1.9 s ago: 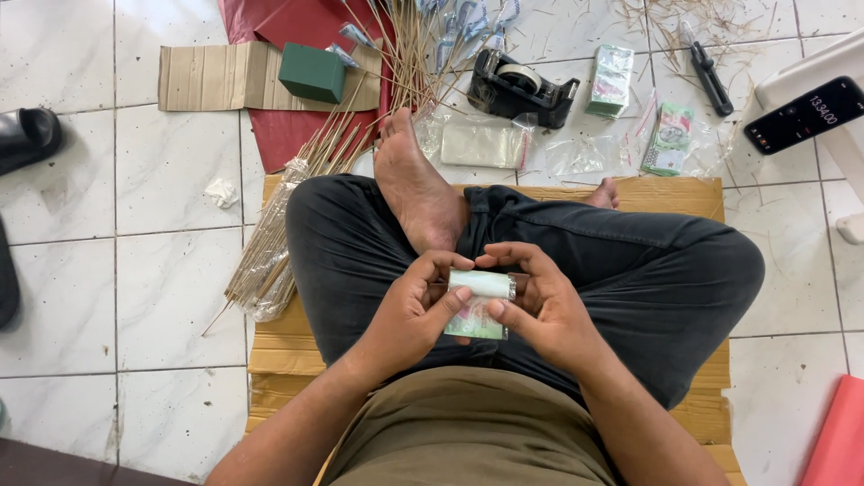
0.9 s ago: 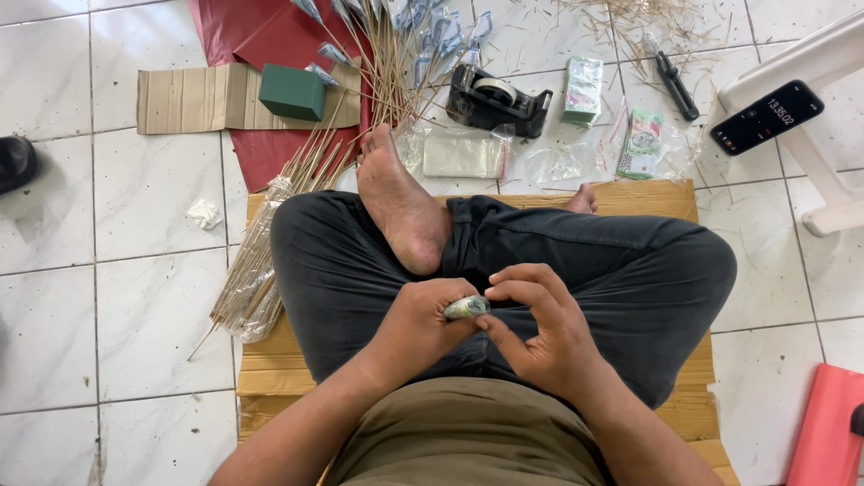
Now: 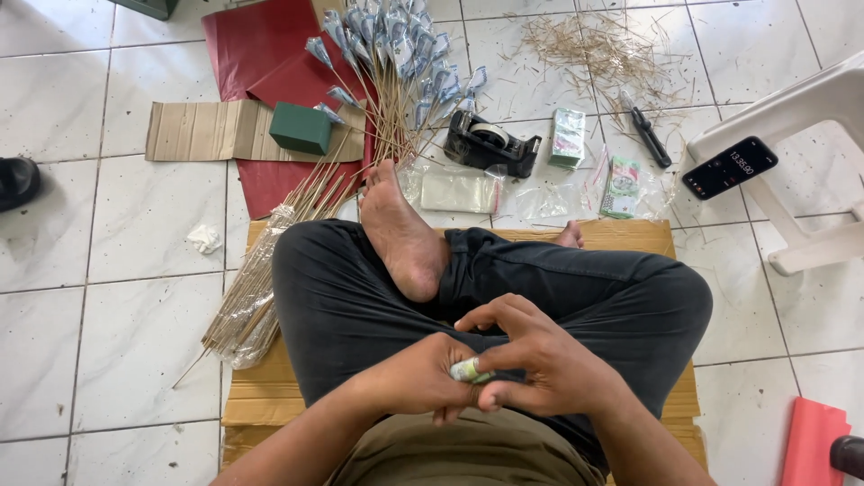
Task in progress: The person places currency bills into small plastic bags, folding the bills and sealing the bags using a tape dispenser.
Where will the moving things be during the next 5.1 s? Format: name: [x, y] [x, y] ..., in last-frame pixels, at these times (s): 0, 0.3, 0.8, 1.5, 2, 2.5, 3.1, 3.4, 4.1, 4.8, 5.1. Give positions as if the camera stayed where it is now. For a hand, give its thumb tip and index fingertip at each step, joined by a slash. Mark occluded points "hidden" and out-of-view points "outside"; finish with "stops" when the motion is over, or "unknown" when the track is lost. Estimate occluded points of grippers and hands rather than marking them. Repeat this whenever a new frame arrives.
green banknote in clear sleeve: [468, 369] [477, 387] [486, 310] [481, 351] [468, 334] [469, 365] [501, 320] [476, 314] [446, 286] [446, 277] [442, 280]
left hand: [501, 402]/[471, 409] [487, 416]/[479, 444] [485, 323]/[500, 314] [487, 378]/[500, 391] [476, 342]/[485, 347] [477, 388]/[465, 396] [431, 325]/[487, 323] [477, 321]/[471, 264] [417, 244]/[423, 239] [423, 257]/[453, 247] [409, 240]/[422, 220]
right hand: [483, 404]/[472, 383] [496, 398]/[485, 398] [515, 347]/[487, 320] [491, 361]/[495, 359] [455, 334]/[472, 343] [491, 388]/[470, 376] [531, 347]/[508, 307] [533, 332]/[488, 295] [466, 312]/[465, 303] [488, 299]/[485, 299] [479, 308]/[478, 311]

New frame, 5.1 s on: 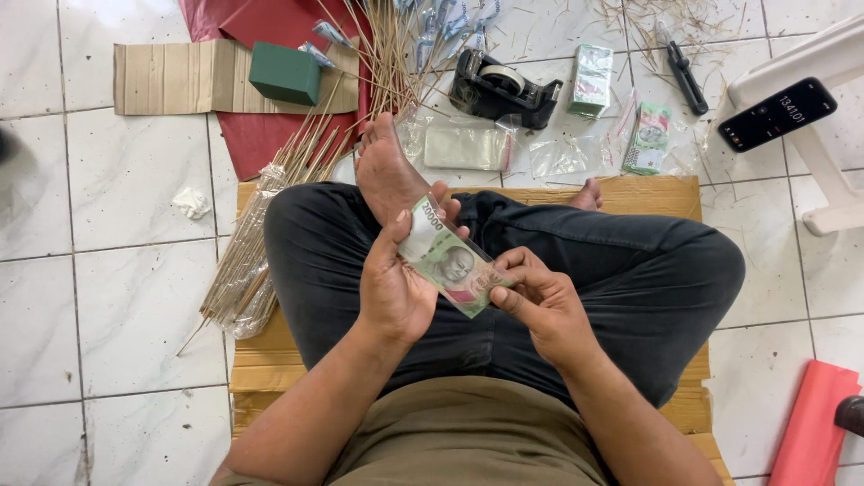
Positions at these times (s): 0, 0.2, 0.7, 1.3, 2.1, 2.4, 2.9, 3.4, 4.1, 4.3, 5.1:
green banknote in clear sleeve: [450, 259] [446, 259] [454, 243] [431, 265] [431, 292] [430, 314] [454, 222] [697, 61] [622, 59] [598, 69] [600, 72]
left hand: [411, 215]/[426, 191] [405, 209]/[416, 203] [391, 231]/[440, 203] [387, 216]/[398, 190] [399, 256]/[408, 237] [410, 273]/[422, 257] [381, 212]/[398, 182] [433, 190]/[426, 145] [432, 177]/[428, 134] stops
right hand: [491, 290]/[490, 293] [486, 289]/[483, 295] [480, 279]/[467, 283] [451, 310]/[441, 309] [455, 310]/[444, 299] [462, 331]/[463, 331] [508, 233]/[511, 221] [696, 93]/[708, 97] [622, 72]/[643, 71] [599, 90]/[623, 90] [575, 145]/[574, 146]

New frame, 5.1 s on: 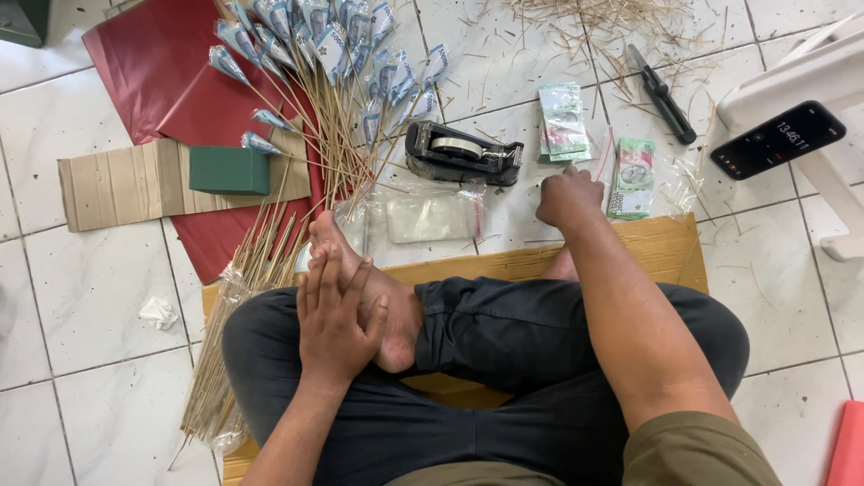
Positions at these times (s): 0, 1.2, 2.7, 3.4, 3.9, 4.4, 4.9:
zip bag of plastic sleeves: [431, 216] [454, 219] [461, 215] [444, 217] [446, 216] [445, 216] [462, 271]
loose clear plastic sleeve: [535, 203] [519, 209] [496, 214] [495, 210] hidden hidden hidden
left hand: [384, 297]/[369, 257] [470, 226]/[464, 224] [459, 184]/[463, 195] [482, 218]/[471, 230] [478, 221]/[471, 232] [469, 217]/[466, 231] [467, 280]/[461, 303]
right hand: [547, 200]/[548, 199] [513, 210]/[512, 201] [503, 195]/[499, 196] [510, 198]/[503, 199] [508, 202]/[502, 205] [500, 209]/[498, 210] [498, 278]/[499, 262]

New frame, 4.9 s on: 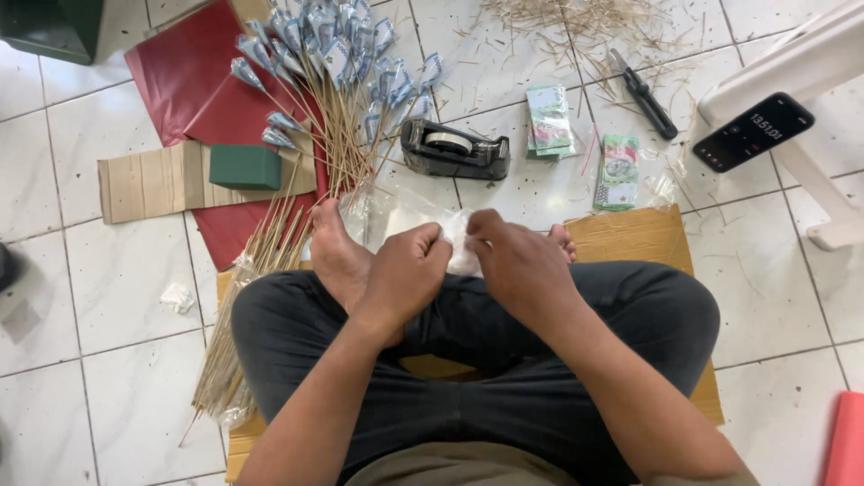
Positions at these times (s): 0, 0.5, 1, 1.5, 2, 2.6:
zip bag of plastic sleeves: [439, 240] [404, 446] outside outside outside outside
left hand: [442, 247]/[437, 268] [471, 414]/[442, 437] [417, 436]/[431, 404] [424, 429]/[436, 414] [413, 426]/[431, 417] outside/[432, 433]
right hand: [470, 244]/[471, 231] [493, 455]/[486, 428] [501, 472]/[502, 469] outside/[494, 479] outside/[461, 483] [468, 476]/[470, 449]

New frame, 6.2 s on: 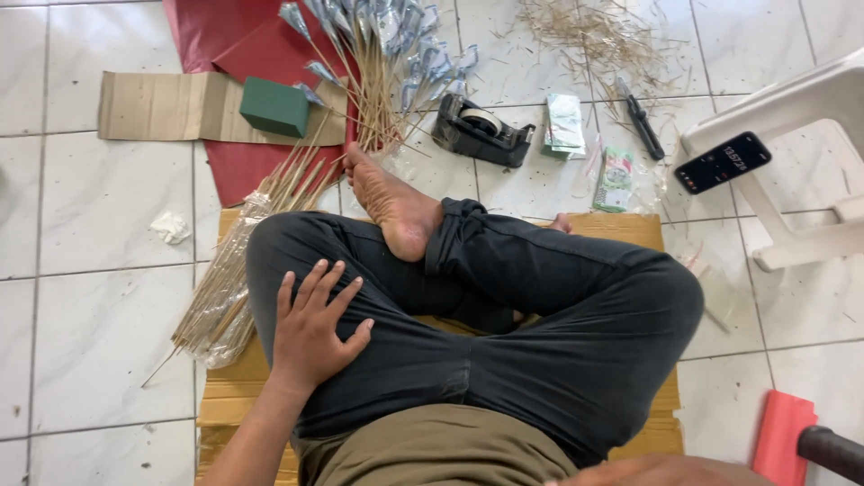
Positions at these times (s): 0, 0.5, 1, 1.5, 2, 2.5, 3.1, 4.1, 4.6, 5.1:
thick stack of sleeved banknotes: [563, 126] [563, 126] [563, 126] [562, 116] [554, 101] [568, 76] [502, 84] [471, 54] [484, 79] [465, 59]
left hand: [371, 320]/[361, 281] [352, 400]/[345, 370] outside outside outside outside/[448, 7] [510, 54]/[507, 52] outside [484, 31]/[481, 40] [489, 15]/[456, 18]
right hand: outside [678, 436]/[645, 408] [610, 160]/[602, 151] [555, 109]/[589, 113] [541, 121]/[573, 106] [563, 83]/[583, 79] [568, 72]/[541, 78] [529, 90]/[503, 85] [470, 147]/[532, 58] [500, 91]/[481, 82]

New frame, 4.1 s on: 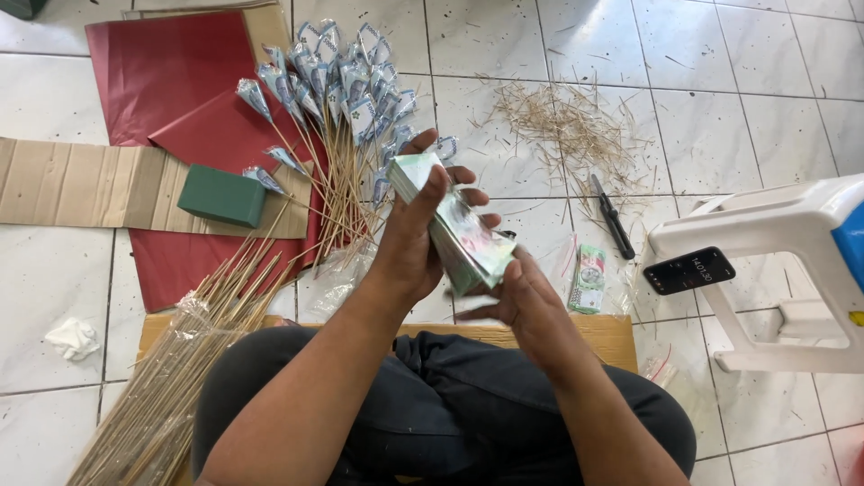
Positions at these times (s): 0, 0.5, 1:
thick stack of sleeved banknotes: [452, 223] [468, 256] [448, 237]
left hand: [438, 169]/[434, 138] [469, 206]/[460, 187] [476, 198]/[435, 172]
right hand: [516, 264]/[484, 239] [449, 338]/[524, 251] [485, 273]/[464, 264]

